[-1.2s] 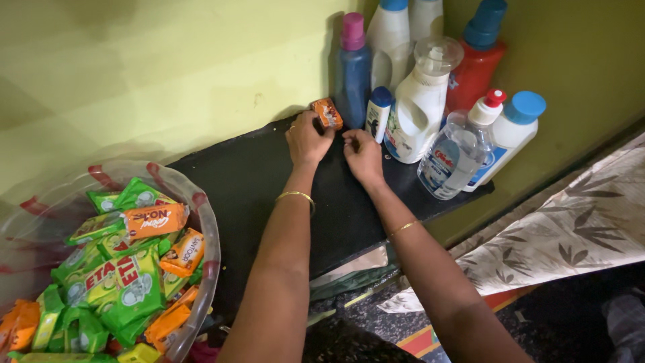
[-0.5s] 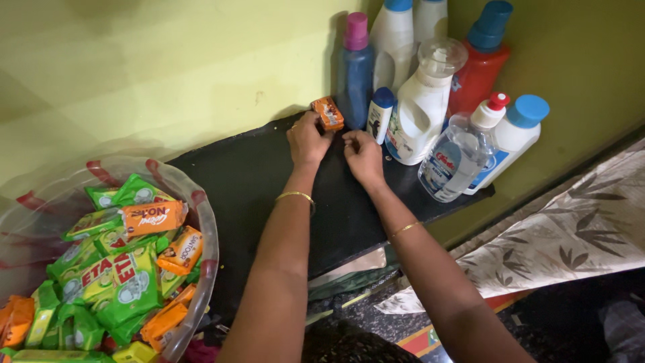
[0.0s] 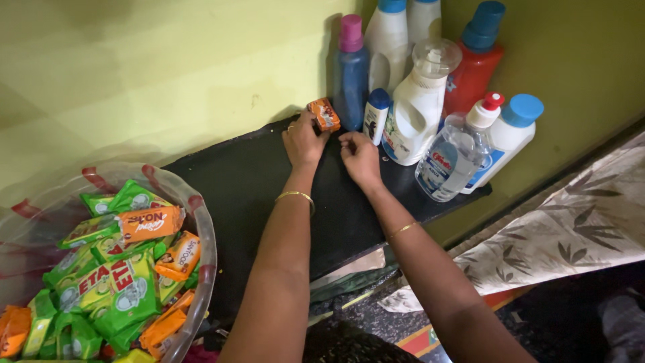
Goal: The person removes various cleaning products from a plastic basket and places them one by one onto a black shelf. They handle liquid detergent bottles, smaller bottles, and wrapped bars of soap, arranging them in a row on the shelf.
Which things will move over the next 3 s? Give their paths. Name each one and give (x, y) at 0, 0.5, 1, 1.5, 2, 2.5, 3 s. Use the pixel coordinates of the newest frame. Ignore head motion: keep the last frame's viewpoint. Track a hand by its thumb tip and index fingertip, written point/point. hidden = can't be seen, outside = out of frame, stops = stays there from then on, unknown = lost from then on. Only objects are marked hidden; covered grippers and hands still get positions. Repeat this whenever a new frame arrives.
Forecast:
left hand: (329, 130)/(314, 118) (330, 130)/(311, 112) (329, 126)/(315, 115) (334, 129)/(300, 104) (332, 138)/(308, 111) (329, 142)/(311, 116) (323, 150)/(304, 128)

